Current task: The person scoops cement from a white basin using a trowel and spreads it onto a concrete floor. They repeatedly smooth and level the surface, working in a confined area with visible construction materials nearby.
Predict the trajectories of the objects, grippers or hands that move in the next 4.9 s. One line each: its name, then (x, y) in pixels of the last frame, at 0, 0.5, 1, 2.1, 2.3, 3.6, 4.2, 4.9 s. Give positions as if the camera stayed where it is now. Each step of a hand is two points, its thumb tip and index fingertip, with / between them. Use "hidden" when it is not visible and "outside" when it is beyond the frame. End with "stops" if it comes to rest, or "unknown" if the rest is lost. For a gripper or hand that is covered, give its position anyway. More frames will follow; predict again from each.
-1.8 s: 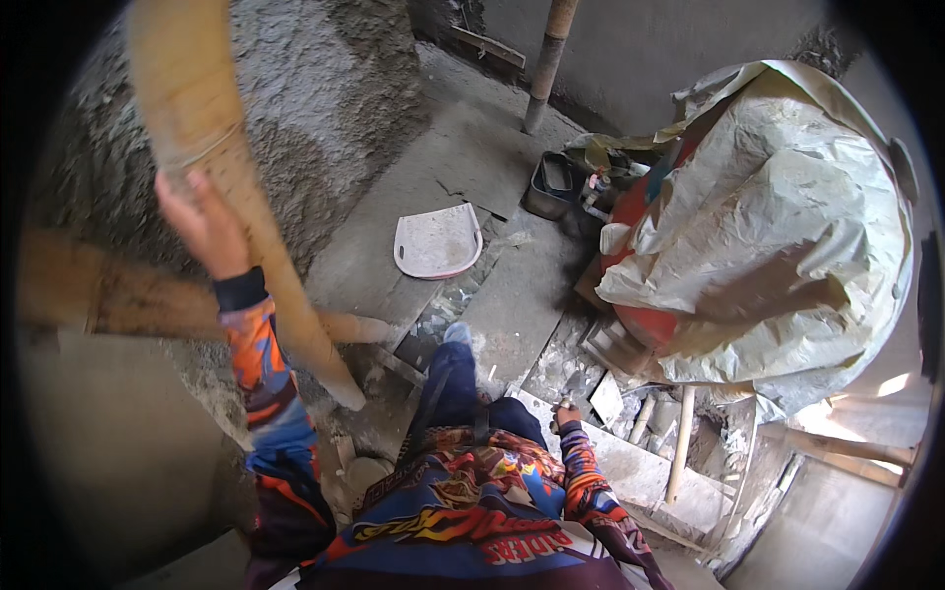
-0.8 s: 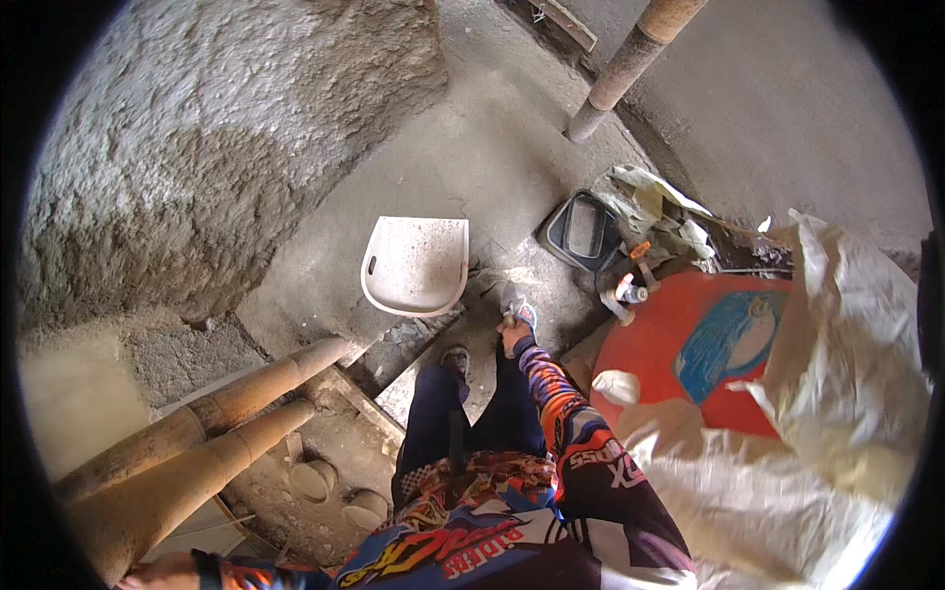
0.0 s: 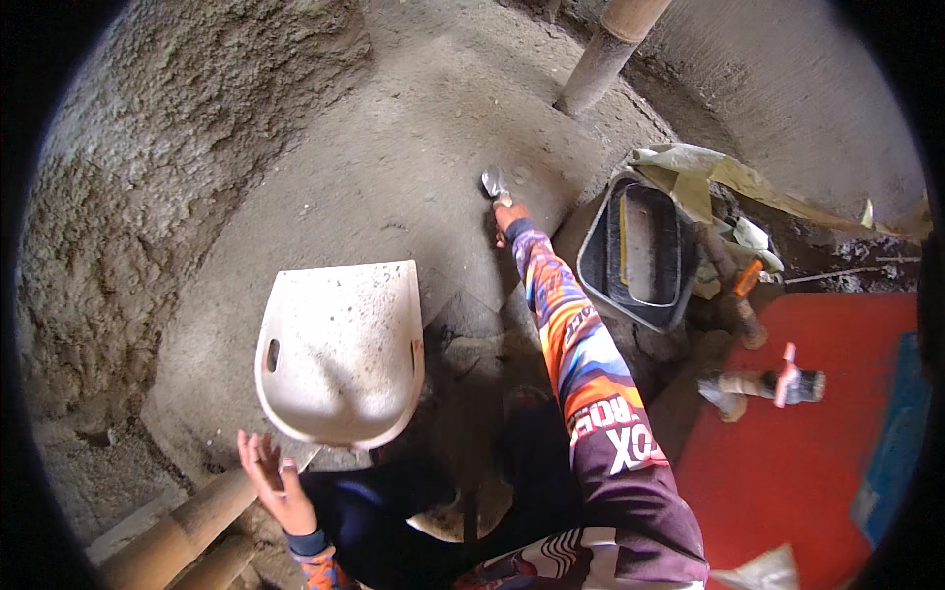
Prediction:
metal trowel with pale handle: (495, 189) (524, 178) (544, 180) (561, 154) (588, 179) (534, 177) (590, 153) (560, 155)
left hand: (284, 460)/(252, 433) (331, 478)/(301, 441) unknown
right hand: (493, 206)/(503, 216) (522, 192)/(523, 198) (538, 190)/(545, 198) (535, 183)/(559, 181) (565, 189)/(574, 192) (506, 194)/(530, 188) (562, 157)/(574, 161) (543, 170)/(556, 164)

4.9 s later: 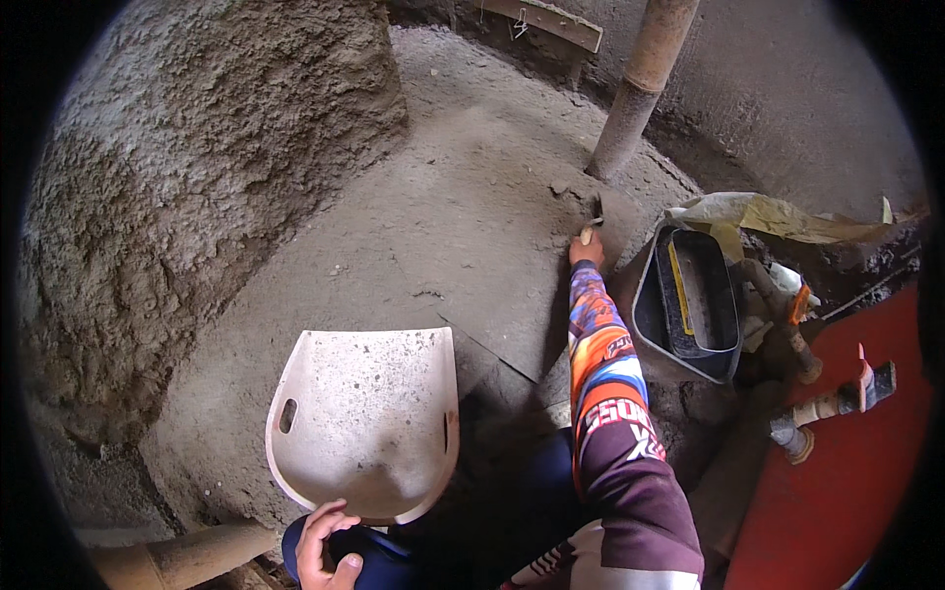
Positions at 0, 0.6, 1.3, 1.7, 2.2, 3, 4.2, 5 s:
metal trowel with pale handle: (595, 220) (577, 202) (593, 230) (607, 249) (575, 287) (564, 329) (543, 348) (546, 383)
left hand: (359, 556)/(338, 514) (366, 550)/(341, 509) (364, 588)/(339, 547) (365, 586)/(346, 545) outside/(364, 560) outside/(372, 569) outside/(380, 571) outside/(380, 569)
right hand: (579, 236)/(591, 229) (568, 223)/(576, 215) (581, 246)/(584, 243) (590, 263)/(597, 261) (562, 319)/(575, 310) (564, 364)/(561, 354) (558, 380)/(552, 375) (574, 430)/(573, 405)

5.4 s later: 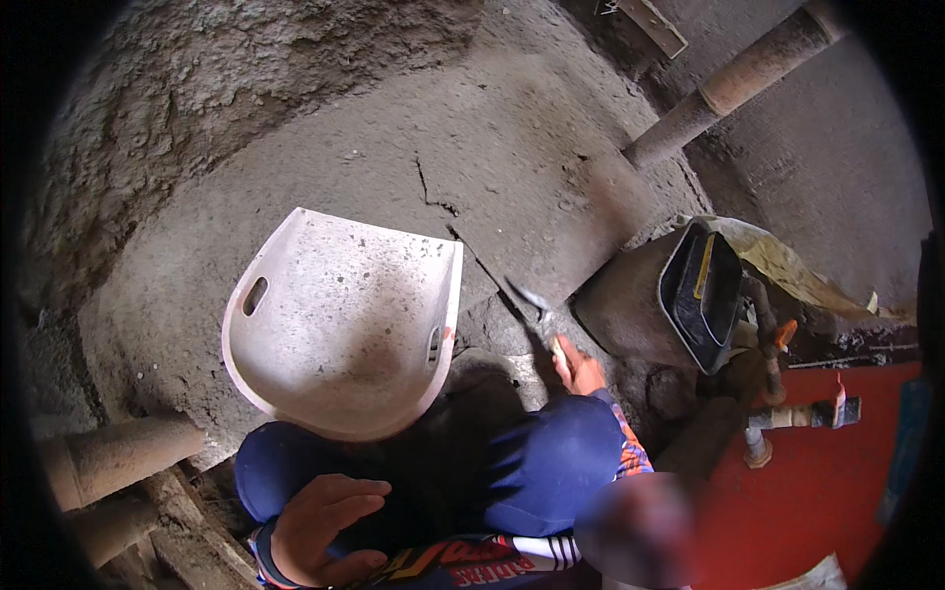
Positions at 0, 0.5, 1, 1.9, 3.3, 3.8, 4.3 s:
metal trowel with pale handle: (540, 310) (517, 295) (536, 245) (486, 251) (531, 260) (571, 195) (578, 199)
left hand: (387, 561)/(377, 498) (383, 570)/(376, 508) (376, 583)/(367, 526) (376, 583)/(368, 524) (265, 587)/(274, 549) (271, 582)/(263, 528) (284, 524)/(278, 470)
right hand: (558, 361)/(560, 336) (545, 346)/(547, 320) (542, 285)/(550, 264) (505, 301)/(508, 273) (536, 303)/(550, 280) (559, 218)/(572, 214) (572, 230)/(584, 222)

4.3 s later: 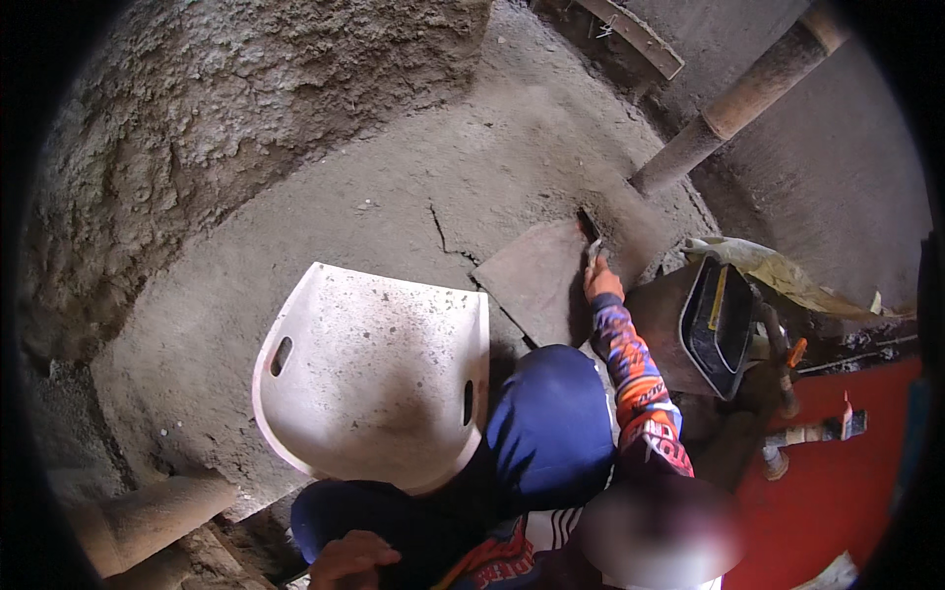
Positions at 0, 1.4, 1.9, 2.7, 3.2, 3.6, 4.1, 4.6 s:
metal trowel with pale handle: (592, 236) (610, 232) (626, 188) (620, 205) (565, 245) (522, 354) (507, 343) (505, 342)
left hand: outside/(360, 552) (245, 572)/(253, 556) outside (236, 582)/(238, 567) (233, 566)/(235, 552) (228, 567)/(230, 545) (224, 573)/(223, 549) (232, 582)/(229, 559)
right hand: (588, 268)/(599, 258) (592, 256)/(606, 246) (624, 202)/(626, 203) (615, 222)/(619, 219) (558, 290)/(564, 283) (563, 404)/(555, 384) (530, 390)/(533, 376) (524, 383)/(528, 363)

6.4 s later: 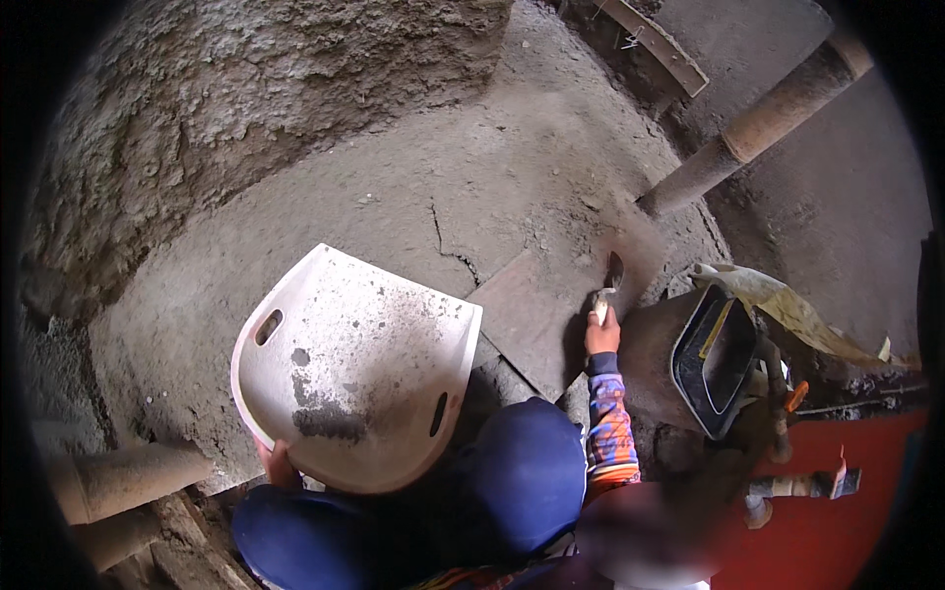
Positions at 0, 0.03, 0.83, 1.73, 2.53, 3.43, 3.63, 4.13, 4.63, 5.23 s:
metal trowel with pale handle: (610, 283) (606, 282) (592, 275) (581, 266) (546, 224) (545, 249) (634, 235) (581, 188) (512, 222) (463, 259)
white plastic scoop-shaped basin: (354, 369) (354, 368) (351, 319) stops
left hand: (287, 445)/(269, 414) (286, 445)/(270, 413) (253, 334)/(250, 296) (255, 346)/(238, 315) (254, 343)/(237, 311) (248, 346)/(232, 317) (251, 344)/(235, 315) stops
right hand: (594, 315)/(601, 309) (590, 313)/(601, 306) (576, 311)/(585, 299) (576, 298)/(587, 284) (543, 261)/(553, 244) (547, 268)/(539, 267) (609, 236)/(619, 235) (570, 221)/(577, 211) (526, 259)/(526, 247) (490, 307)/(489, 287)

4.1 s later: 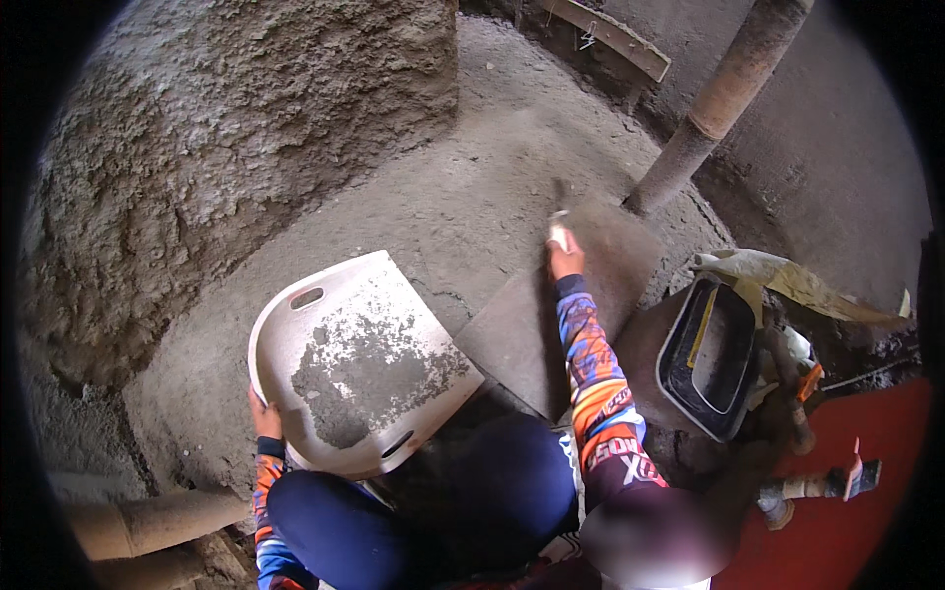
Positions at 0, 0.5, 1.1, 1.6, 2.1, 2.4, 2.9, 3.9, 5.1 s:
metal trowel with pale handle: (560, 208) (495, 256) (452, 301) (520, 358) (600, 330) (589, 322) (635, 322) (679, 333) (679, 337)
dusty rectangular tile: (558, 307) (558, 307) (558, 307) (558, 307) (558, 307) (556, 307) (573, 309) (597, 315) (601, 296)
left hand: (273, 403)/(254, 379) (274, 403)/(257, 378) (279, 402)/(259, 380) (277, 402)/(260, 380) (274, 400)/(256, 380) (272, 400)/(252, 378) (342, 365)/(325, 333) (350, 366)/(349, 341) (319, 406)/(318, 391)
right hand: (554, 244)/(560, 232) (513, 291)/(514, 278) (482, 343)/(482, 324) (524, 427)/(530, 422) (565, 387)/(573, 373) (559, 379)/(565, 372) (583, 375)/(592, 368) (611, 368)/(623, 364) (605, 376)/(621, 370)

